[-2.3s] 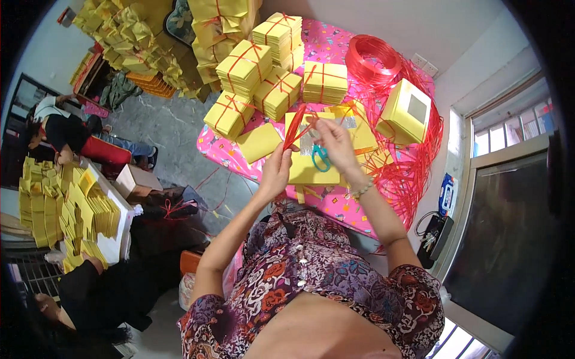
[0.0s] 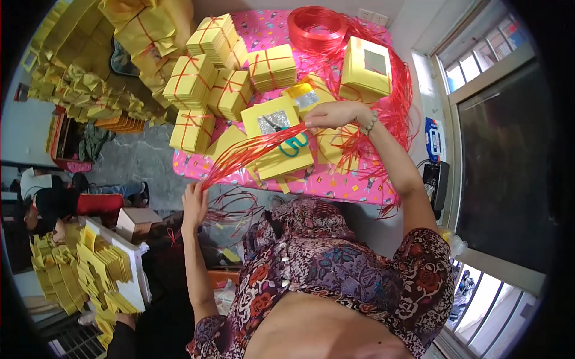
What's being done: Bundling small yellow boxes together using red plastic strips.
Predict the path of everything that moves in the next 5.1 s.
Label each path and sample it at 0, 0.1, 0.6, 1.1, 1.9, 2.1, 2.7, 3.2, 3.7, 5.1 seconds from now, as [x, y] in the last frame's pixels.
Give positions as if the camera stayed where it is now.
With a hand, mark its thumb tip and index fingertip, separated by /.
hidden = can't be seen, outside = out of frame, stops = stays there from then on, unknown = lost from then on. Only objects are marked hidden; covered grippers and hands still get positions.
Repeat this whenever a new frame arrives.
bunch of red plastic strips: [252, 149] [257, 156] [250, 155] [262, 154] [258, 129] [256, 124] [229, 168] [259, 164] [257, 152] [264, 161]
left hand: [206, 191]/[200, 180] [223, 183]/[207, 161] [215, 181]/[216, 175] [267, 166]/[254, 139] [259, 140]/[263, 138] [259, 140]/[263, 138] [144, 161]/[149, 169] [221, 157]/[215, 144] [196, 185]/[197, 185] [223, 180]/[214, 164]
right hand: [307, 127]/[318, 135] [292, 133]/[303, 139] [294, 140]/[300, 141] [275, 152]/[281, 145] [262, 125]/[254, 133] [258, 125]/[246, 128] [290, 157]/[300, 167] [270, 151]/[285, 155] [318, 136]/[326, 143] [304, 147]/[309, 143]

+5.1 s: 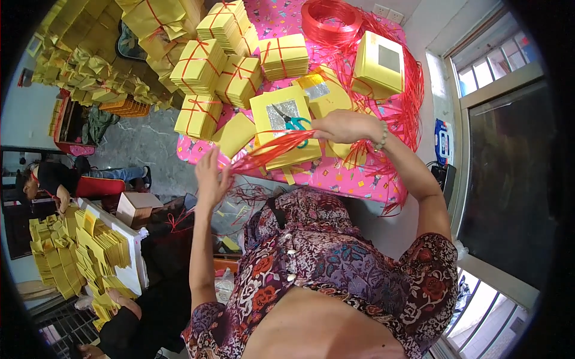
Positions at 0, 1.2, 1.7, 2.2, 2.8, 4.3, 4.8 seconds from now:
bunch of red plastic strips: [272, 150] [267, 119] [244, 122] [222, 163] [272, 170] [286, 146] [286, 147]
left hand: [229, 167]/[220, 150] [274, 137]/[276, 130] [255, 136]/[261, 133] [135, 163]/[143, 166] [173, 203]/[172, 205] [291, 154]/[284, 122] [278, 159]/[276, 142]
right hand: [315, 138]/[320, 134] [277, 110]/[270, 107] [269, 114]/[254, 119] [284, 151]/[296, 158] [333, 123]/[345, 131] [288, 153]/[292, 146] [306, 145]/[313, 141]

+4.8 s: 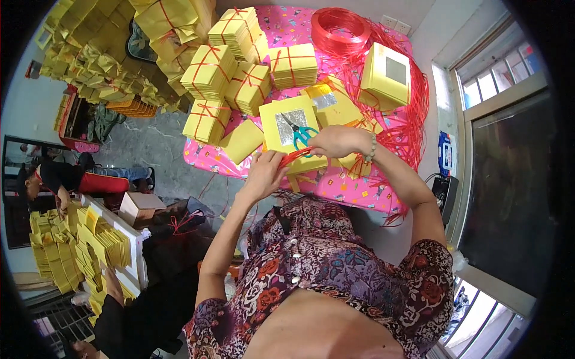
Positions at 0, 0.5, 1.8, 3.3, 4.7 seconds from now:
bunch of red plastic strips: [293, 156] [277, 137] [256, 174] [285, 160] [279, 124]
left hand: [285, 168]/[283, 151] [276, 149]/[281, 151] [156, 196]/[161, 196] [267, 172]/[268, 162] [277, 140]/[282, 140]
right hand: [313, 154]/[319, 151] [303, 137]/[305, 130] [337, 145]/[347, 156] [302, 162]/[307, 159] [302, 114]/[295, 118]

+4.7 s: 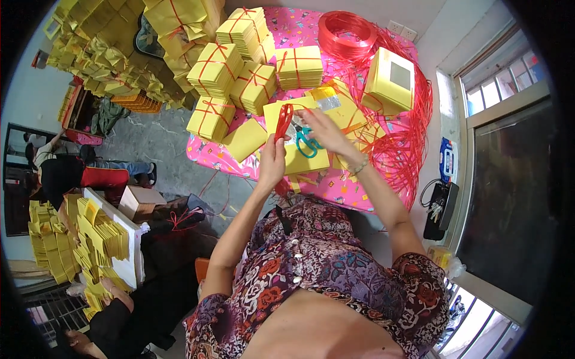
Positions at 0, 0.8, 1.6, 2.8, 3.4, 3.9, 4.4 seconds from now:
bunch of red plastic strips: [283, 124] [261, 152] [314, 182] [278, 153] [281, 192] [309, 165] [297, 151]
left hand: [280, 139]/[286, 140] [220, 115]/[232, 123] [290, 167]/[291, 143] [218, 176]/[220, 167] [295, 150]/[307, 168] [304, 166]/[307, 173] [302, 157]/[307, 164]
right hand: [307, 114]/[299, 118] [285, 160]/[287, 177] [292, 160]/[304, 165] [339, 143]/[345, 148] [292, 186]/[291, 180] [289, 206]/[289, 203] [296, 198]/[296, 196]

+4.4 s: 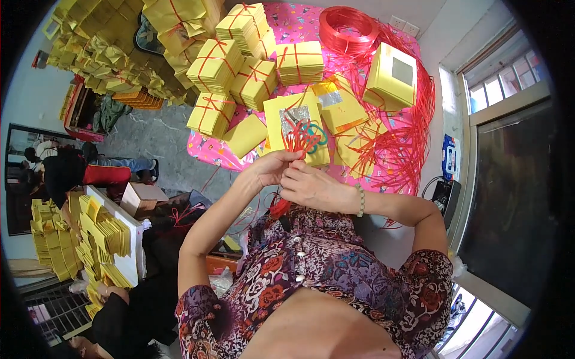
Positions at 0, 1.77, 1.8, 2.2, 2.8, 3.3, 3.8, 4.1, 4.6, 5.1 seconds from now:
bunch of red plastic strips: [296, 148] [273, 130] [268, 131] [251, 168] [284, 170] [287, 162] [278, 153] [289, 166] [286, 148] [294, 155]
left hand: [302, 154]/[307, 160] [288, 139]/[293, 149] [286, 137]/[291, 148] [166, 133]/[177, 141] [272, 177]/[249, 137] [229, 185]/[231, 180] [216, 196]/[211, 190] [294, 177]/[276, 135] [247, 171]/[246, 162] [303, 160]/[296, 140]
right hand: [296, 195]/[296, 193] [298, 112]/[285, 107] [299, 114]/[284, 109] [308, 168]/[318, 182] [297, 166]/[308, 173] [345, 153]/[353, 158] [353, 137]/[357, 141] [308, 160]/[314, 156] [329, 143]/[332, 142] [302, 158]/[308, 149]

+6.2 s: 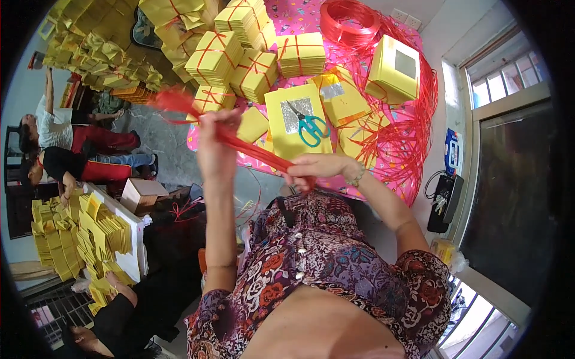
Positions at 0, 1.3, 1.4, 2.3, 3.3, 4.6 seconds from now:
bunch of red plastic strips: [256, 153] [289, 145] [286, 149] [293, 147] [304, 134] [272, 158]
left hand: [205, 112]/[217, 116] [221, 170]/[224, 161] [216, 176]/[216, 167] [233, 173]/[236, 166] [296, 151]/[298, 153] [154, 162]/[157, 167]
right hand: [292, 163]/[289, 181] [352, 144]/[353, 149] [350, 145]/[352, 149] [357, 139]/[359, 133] [342, 127]/[344, 120] [357, 145]/[367, 155]

